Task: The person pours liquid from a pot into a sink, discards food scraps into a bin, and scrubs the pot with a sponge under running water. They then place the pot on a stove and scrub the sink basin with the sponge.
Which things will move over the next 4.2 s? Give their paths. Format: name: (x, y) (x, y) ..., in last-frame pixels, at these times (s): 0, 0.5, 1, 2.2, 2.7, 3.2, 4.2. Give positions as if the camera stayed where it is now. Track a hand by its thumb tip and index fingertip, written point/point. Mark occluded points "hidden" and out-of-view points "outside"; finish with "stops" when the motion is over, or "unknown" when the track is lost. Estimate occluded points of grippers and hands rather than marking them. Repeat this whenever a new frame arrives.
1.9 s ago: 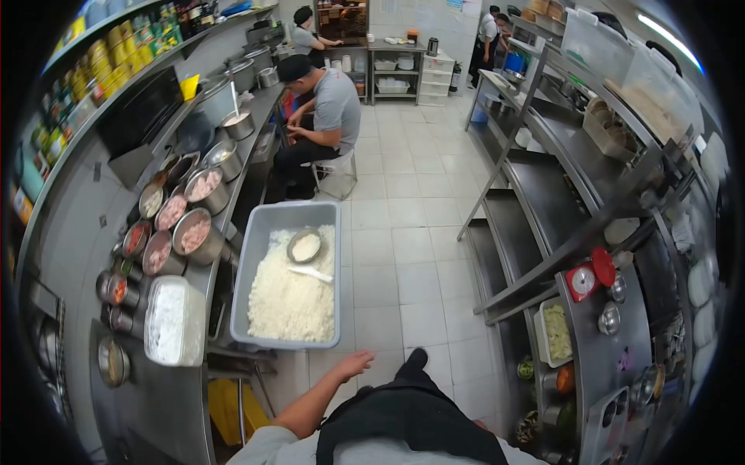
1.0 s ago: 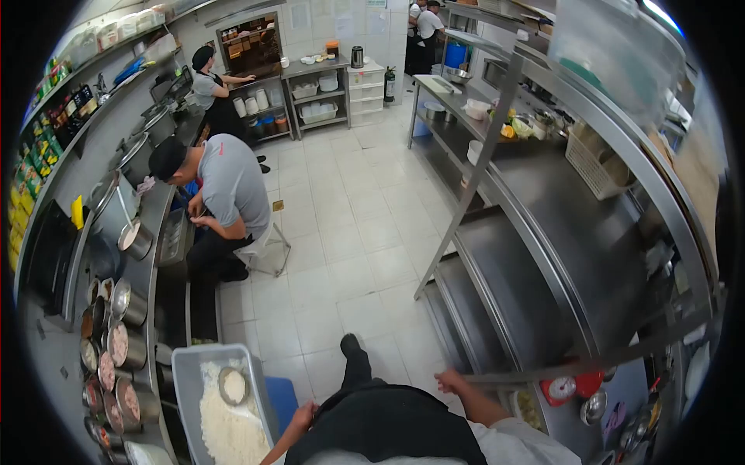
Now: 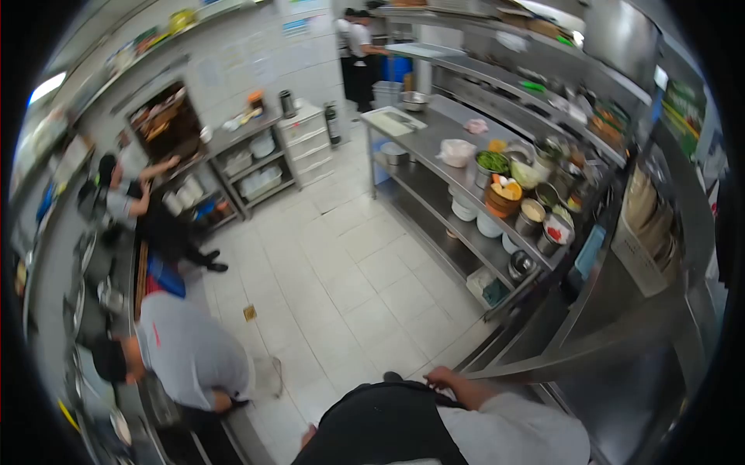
left hand: (318, 422)/(316, 422) (302, 384)/(311, 390) (267, 304)/(278, 313) (272, 230)/(276, 238) (266, 92)/(273, 96) (295, 52)/(305, 49) (336, 59)/(340, 63)
right hand: (421, 381)/(425, 384) (391, 313)/(397, 314) (388, 260)/(391, 267) (358, 191)/(360, 194) (349, 175)/(352, 181) (351, 161)/(352, 166) (370, 134)/(370, 139)

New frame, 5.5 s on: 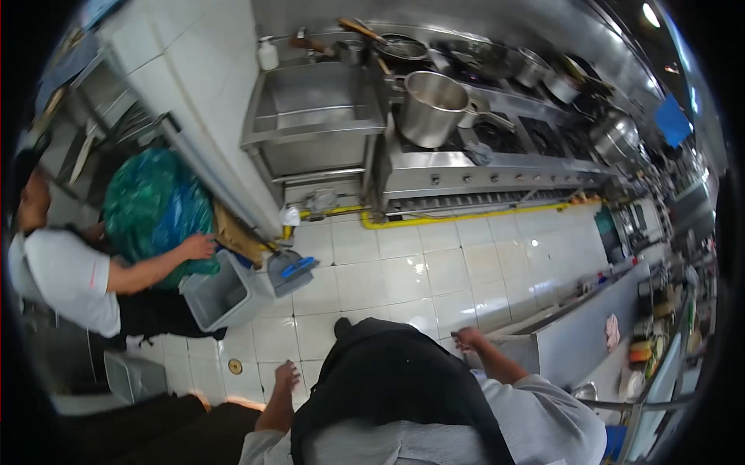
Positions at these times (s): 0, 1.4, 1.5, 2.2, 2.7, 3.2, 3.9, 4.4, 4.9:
steel two-handled stockpot: (432, 109) (434, 107) (439, 109) (411, 59) (291, 103) (275, 129) (276, 125) stops
left hand: (289, 357)/(294, 360) (404, 82)/(410, 90) (405, 87)/(411, 94) (369, 57)/(361, 51) (253, 91)/(247, 100) (237, 108)/(235, 117) (240, 100)/(240, 105) (246, 91)/(245, 97) (249, 85)/(248, 93)
right hand: (450, 342)/(452, 338) (471, 99)/(472, 102) (477, 96)/(477, 100) (466, 41)/(461, 43) (332, 75)/(332, 78) (312, 101)/(312, 104) (315, 99)/(315, 103) stops

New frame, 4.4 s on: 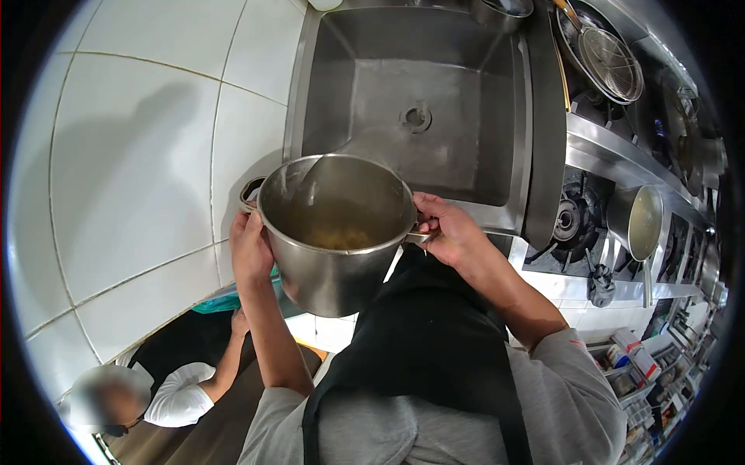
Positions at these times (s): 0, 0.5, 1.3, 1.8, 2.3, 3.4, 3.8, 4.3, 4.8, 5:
steel two-handled stockpot: (335, 230) (338, 228) (346, 223) (348, 218) (352, 216) (355, 215) (355, 216) (329, 205) (306, 235) (298, 263)
left hand: (256, 211)/(260, 194) (258, 199)/(266, 185) (268, 174)/(274, 166) (274, 163)/(280, 158) (280, 155)/(286, 153) (288, 147)/(292, 149) (287, 147)/(292, 149) (244, 235)/(250, 208) (251, 264)/(245, 233) (246, 281)/(239, 246)
right hand: (417, 197)/(416, 195) (420, 195)/(418, 194) (426, 190)/(425, 192) (430, 187)/(429, 192) (433, 189)/(431, 194) (437, 191)/(432, 199) (437, 193)/(432, 196) (433, 203)/(434, 180) (429, 271)/(438, 228) (422, 320)/(440, 283)

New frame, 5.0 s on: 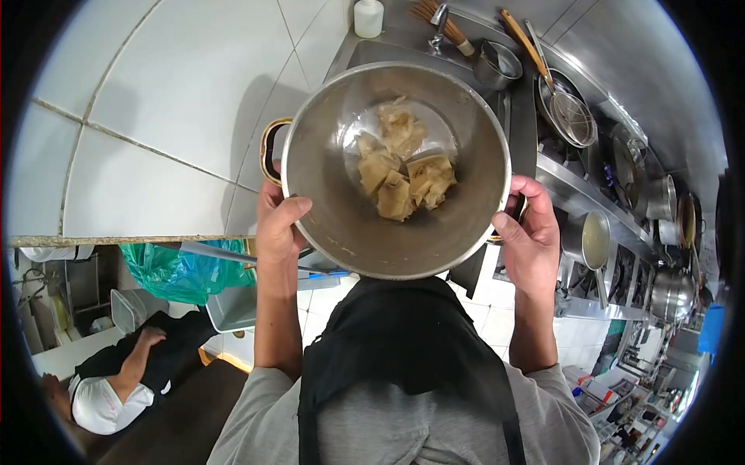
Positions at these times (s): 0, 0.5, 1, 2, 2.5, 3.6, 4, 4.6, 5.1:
steel two-handled stockpot: (396, 171) (405, 212) (443, 329) (452, 456) (425, 464) (418, 451) outside (461, 464) (464, 420)
left hand: (305, 201)/(302, 169) (284, 236)/(280, 207) (346, 347)/(362, 321) (339, 336)/(333, 334) (350, 403)/(345, 398) (389, 452)/(384, 447) (396, 457)/(391, 453) (320, 400)/(314, 398) (299, 364)/(299, 363)
right hand: (493, 217)/(508, 181) (472, 344)/(539, 242) (514, 402)/(526, 391) outside outside outside outside outside outside

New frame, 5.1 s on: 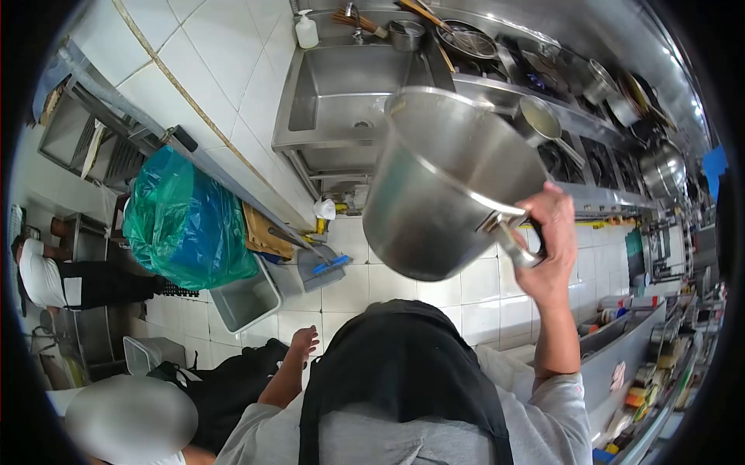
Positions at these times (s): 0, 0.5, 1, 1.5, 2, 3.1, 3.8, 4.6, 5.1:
steel two-handled stockpot: (452, 183) (422, 20) (371, 89) (373, 94) (366, 100) (366, 100) (366, 100) (382, 128) (387, 131)
black scouring pad: (398, 28) (398, 28) (398, 28) (398, 28) (392, 22) (333, 40) (333, 40) hidden hidden
green sponge: hidden hidden hidden hidden (389, 23) (397, 28) (384, 20) (366, 146) (367, 136)
left hand: (314, 326)/(315, 330) (318, 283)/(316, 289) (337, 152)/(338, 160) (332, 111)/(330, 109) (335, 118)/(329, 117) (336, 122)/(329, 119) (337, 120)/(331, 118) (356, 116)/(345, 132) (365, 99)/(355, 110)
right hand: (512, 227)/(525, 207) (460, 16)/(467, 1) (383, 71)/(375, 63) (367, 111)/(369, 97) (390, 20)/(390, 19) (389, 32)/(402, 35) (393, 23)/(380, 15) (368, 143)/(374, 149) (365, 149)/(366, 151)

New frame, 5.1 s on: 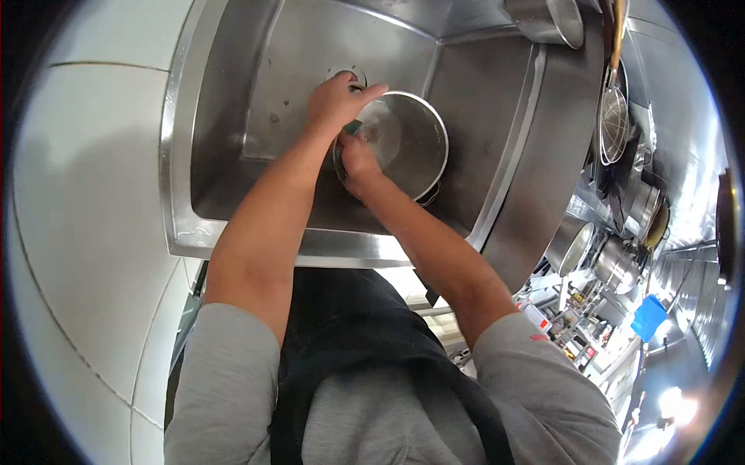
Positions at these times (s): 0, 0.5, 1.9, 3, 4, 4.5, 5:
green sponge: (353, 128) (408, 182) (401, 101) (391, 105) (387, 108) (386, 109) hidden
left hand: (385, 91)/(352, 84) (388, 89)/(356, 80) (364, 75)/(360, 85) (359, 76)/(358, 86) (369, 85)/(358, 79) stops
right hand: (343, 171)/(342, 161) (418, 175)/(418, 172) (418, 104)/(404, 102) (415, 111)/(406, 106) (358, 162)/(362, 153) (376, 124)/(375, 116) (364, 125)/(364, 122)

